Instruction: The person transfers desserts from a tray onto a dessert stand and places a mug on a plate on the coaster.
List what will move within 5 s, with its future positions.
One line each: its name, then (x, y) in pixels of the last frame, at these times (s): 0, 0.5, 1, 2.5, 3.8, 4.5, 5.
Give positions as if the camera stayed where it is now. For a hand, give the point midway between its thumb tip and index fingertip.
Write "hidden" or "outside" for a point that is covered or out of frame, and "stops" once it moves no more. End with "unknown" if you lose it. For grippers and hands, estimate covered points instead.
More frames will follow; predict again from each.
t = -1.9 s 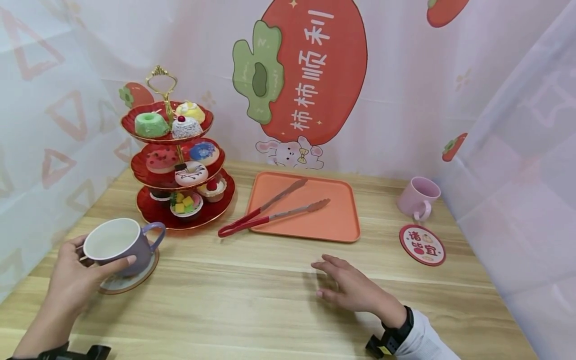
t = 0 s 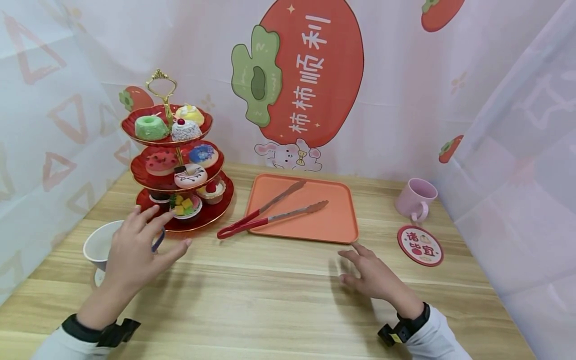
round red-rimmed coaster with Chinese characters: (420, 245) (420, 245) (420, 245) (417, 245) (419, 245) (413, 240) (389, 235)
left hand: (176, 231) (203, 238) (225, 250) (244, 276) unknown
right hand: (337, 266) (352, 255) (367, 249) (422, 244) (439, 239) (435, 236) (409, 231)

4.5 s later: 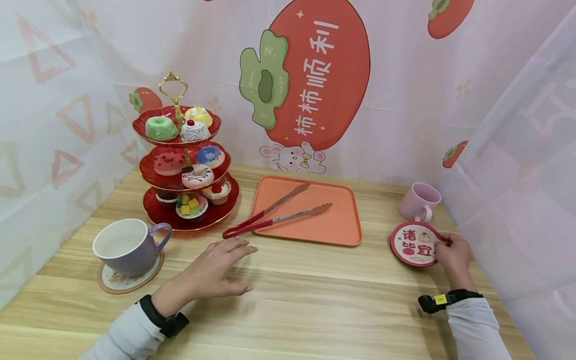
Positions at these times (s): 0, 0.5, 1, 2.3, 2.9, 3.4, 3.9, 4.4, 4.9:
round red-rimmed coaster with Chinese characters: (417, 244) (393, 239) (371, 238) (325, 250) (300, 259) (295, 261) (294, 261) (276, 259) (249, 261)
left hand: (249, 271) (248, 268) (251, 268) (264, 262) (271, 254) (273, 253) (271, 254) (253, 252) (225, 253)
right hand: (438, 240) (413, 234) (388, 231) (341, 241) (318, 249) (314, 251) (312, 251) (313, 252) (319, 256)

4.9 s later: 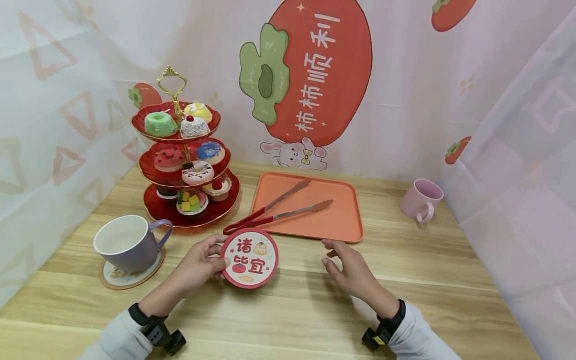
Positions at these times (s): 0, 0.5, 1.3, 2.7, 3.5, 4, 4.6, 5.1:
round red-rimmed coaster with Chinese characters: (249, 258) (229, 261) (216, 264) stops
left hand: (225, 250) (206, 255) (191, 259) (189, 265) (206, 264) (224, 270) (233, 277) (237, 286)
right hand: (319, 253) (330, 252) (341, 254) (341, 255) (349, 249) (368, 237) (392, 230) (413, 229)

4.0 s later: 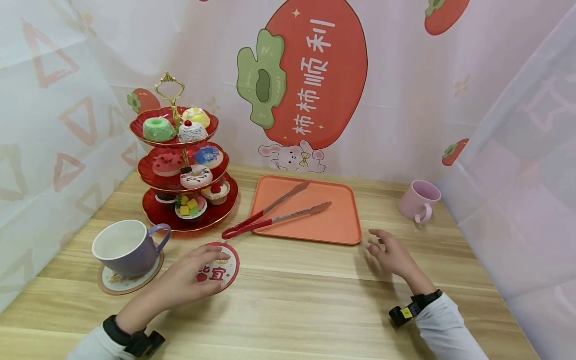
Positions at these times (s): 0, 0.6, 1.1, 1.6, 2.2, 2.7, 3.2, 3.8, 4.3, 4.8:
pink mug: (420, 201) (420, 201) (420, 201) (420, 201) (420, 201) (420, 202) (420, 202) (414, 204) (398, 205) (371, 206)
left hand: (222, 273) (231, 280) (236, 288) (239, 293) (240, 295) (240, 295) (240, 294) (240, 292) (239, 287) (241, 275)
right hand: (366, 238) (391, 231) (411, 230) (429, 219) (425, 214) (422, 219) (422, 219) (421, 221) (410, 224) (391, 227)

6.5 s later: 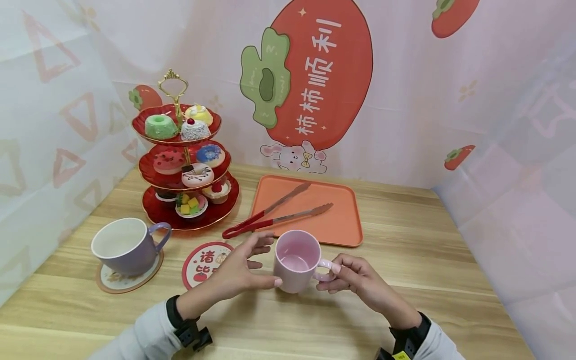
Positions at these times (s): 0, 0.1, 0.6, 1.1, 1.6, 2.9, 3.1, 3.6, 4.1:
pink mug: (297, 261) (294, 264) (287, 265) (284, 264) (275, 260) (219, 253) (217, 252) stops
left hand: (274, 256) (275, 255) (280, 263) (278, 262) (269, 258) (209, 249) (207, 248) (202, 249) (202, 249)
right hand: (329, 275) (325, 276) (319, 277) (315, 272) (310, 265) (336, 263) stops

